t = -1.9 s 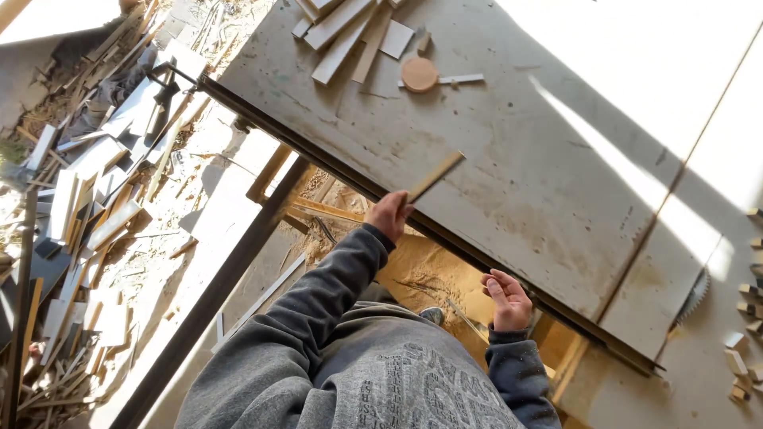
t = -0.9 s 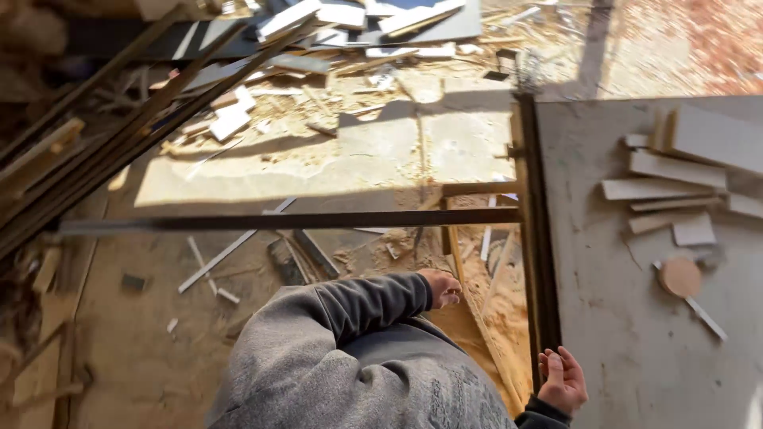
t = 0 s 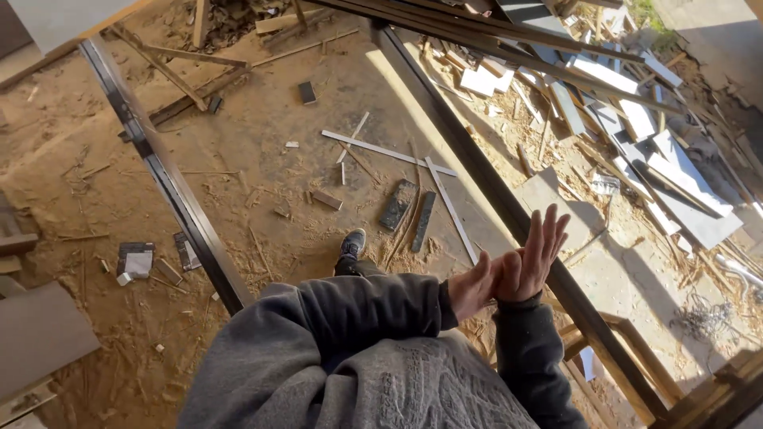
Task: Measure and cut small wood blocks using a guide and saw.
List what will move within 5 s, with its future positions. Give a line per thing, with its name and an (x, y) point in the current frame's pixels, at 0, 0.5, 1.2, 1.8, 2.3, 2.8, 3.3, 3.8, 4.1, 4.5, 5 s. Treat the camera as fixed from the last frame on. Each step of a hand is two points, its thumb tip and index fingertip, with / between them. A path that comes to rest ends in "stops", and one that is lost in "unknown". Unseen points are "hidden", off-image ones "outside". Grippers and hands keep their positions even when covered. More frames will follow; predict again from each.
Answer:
long black-faced wood strip: hidden (388, 16) (388, 16) (388, 16) (364, 32) (364, 33) (366, 39) (355, 41) (358, 65) (374, 78) (332, 72)
left hand: (481, 249)/(527, 246) (409, 71)/(478, 84) (373, 32)/(414, 21) outside outside (346, 1)/outside (351, 9)/(351, 6) (350, 17)/(353, 7) (344, 38)/(349, 33) (338, 40)/(353, 31) (295, 24)/(288, 23)
right hand: (512, 260)/(530, 215) (430, 95)/(466, 45) (396, 45)/outside (438, 132)/(434, 132) (425, 94)/(420, 96) (422, 92)/(418, 92) (416, 94)/(414, 94) (409, 92)/(406, 93) (402, 59)/(398, 53) (392, 58)/(398, 51) (427, 65)/(435, 67)

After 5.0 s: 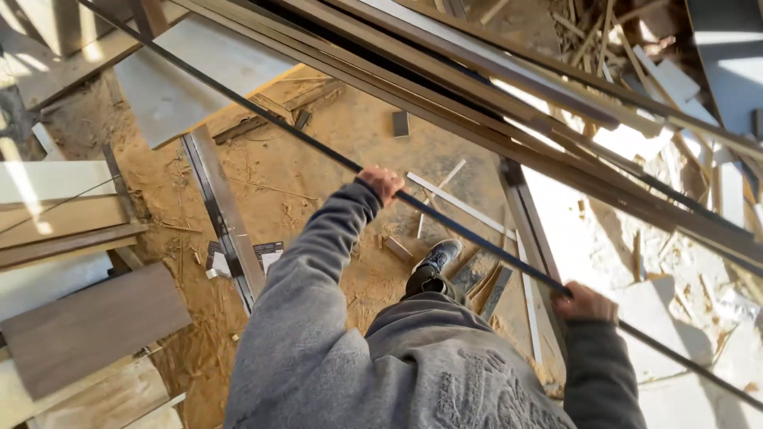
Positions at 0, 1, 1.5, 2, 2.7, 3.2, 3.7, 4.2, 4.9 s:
long black-faced wood strip: (435, 216) outside outside outside outside outside outside outside outside
left hand: (406, 189)/(398, 186) (638, 334)/(628, 322) unknown
right hand: (557, 287)/(566, 292) outside outside outside outside outside outside outside outside

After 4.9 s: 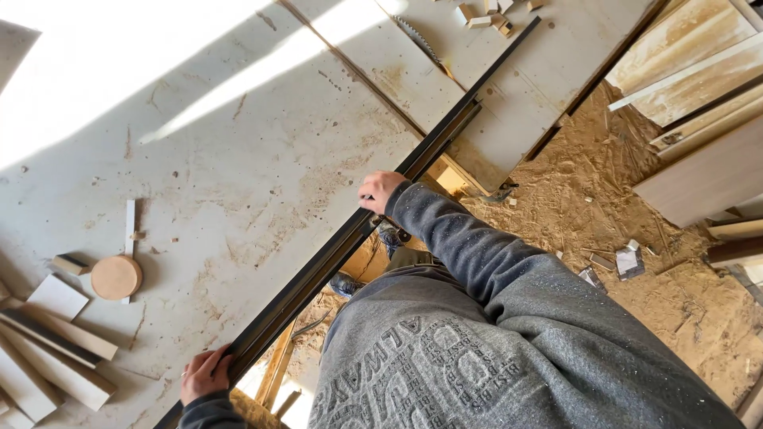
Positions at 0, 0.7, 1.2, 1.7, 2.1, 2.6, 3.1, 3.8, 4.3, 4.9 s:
long black-faced wood strip: (310, 268) (303, 274) (307, 274) (305, 276) (301, 278) (299, 276) (286, 299) (299, 274) (319, 261) (311, 263)
left hand: (230, 356)/(225, 344) (280, 306)/(270, 299) (261, 314)/(255, 321) (246, 333)/(238, 336) (294, 284)/(285, 275) (293, 286)/(290, 280) (314, 267)/(304, 267) (304, 256)/(300, 262) (328, 236)/(323, 238) (326, 236)/(318, 237)
right hand: (361, 203)/(365, 198) (371, 182)/(380, 180) (363, 194)/(373, 189) (370, 190)/(378, 184) (366, 196)/(373, 186) (354, 205)/(362, 197) (353, 206)/(361, 200) (489, 197)/(499, 191) (495, 184)/(508, 180) (508, 179)/(511, 182)

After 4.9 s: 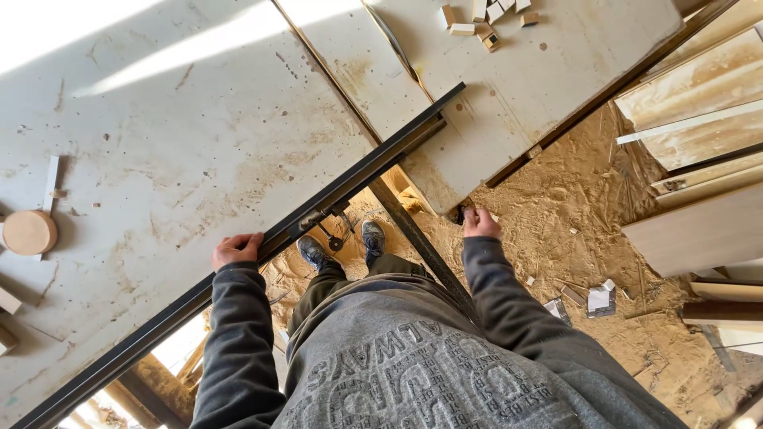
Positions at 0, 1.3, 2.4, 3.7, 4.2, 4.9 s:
long black-faced wood strip: (238, 260) (241, 256) (240, 264) (254, 255) (251, 245) (246, 251)
sliding saw table with guide fence: (167, 143) (175, 142) (171, 152) (181, 160) (181, 149) (179, 151)
left hand: (260, 235)/(253, 235) (270, 236)/(263, 229) (291, 243)/(261, 244) (294, 237)/(262, 242) (292, 229)/(259, 236) (296, 229)/(261, 235)
right hand: (465, 211)/(468, 215) (333, 169)/(348, 170) (350, 164)/(358, 163) (352, 159)/(360, 160) (351, 150)/(359, 153) (355, 149)/(363, 151)

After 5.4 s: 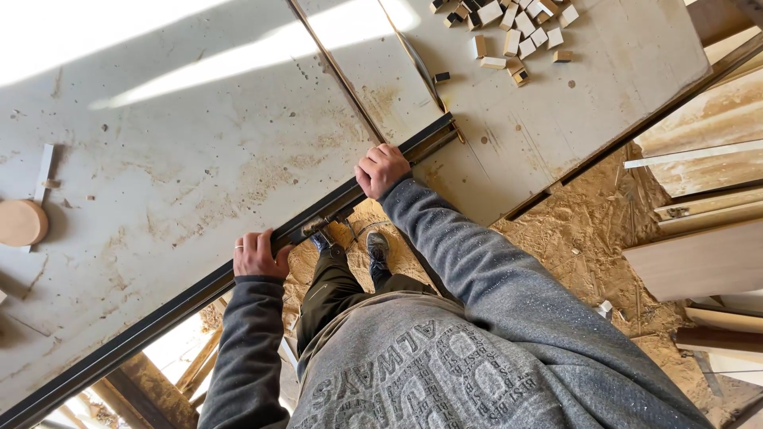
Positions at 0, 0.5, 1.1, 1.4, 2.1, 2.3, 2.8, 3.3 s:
long black-faced wood strip: (231, 268) (231, 270) (232, 272) (235, 266) (242, 263) (239, 265) (239, 257) (223, 237)
sliding saw table with guide fence: (173, 149) (176, 153) (175, 155) (180, 151) (180, 151) (182, 148) (175, 143) (158, 121)
left hand: (290, 243)/(270, 230) (290, 247)/(284, 224) (298, 246)/(295, 218) (277, 235)/(270, 232) (287, 223)/(276, 229) (283, 226)/(281, 226) (303, 238)/(280, 221) (292, 214)/(268, 199)
right hand: (356, 167)/(363, 168) (358, 172)/(367, 171) (358, 174)/(368, 171) (362, 168)/(373, 166) (363, 163)/(373, 163) (361, 164)/(372, 165) (363, 159)/(371, 163) (354, 132)/(362, 138)

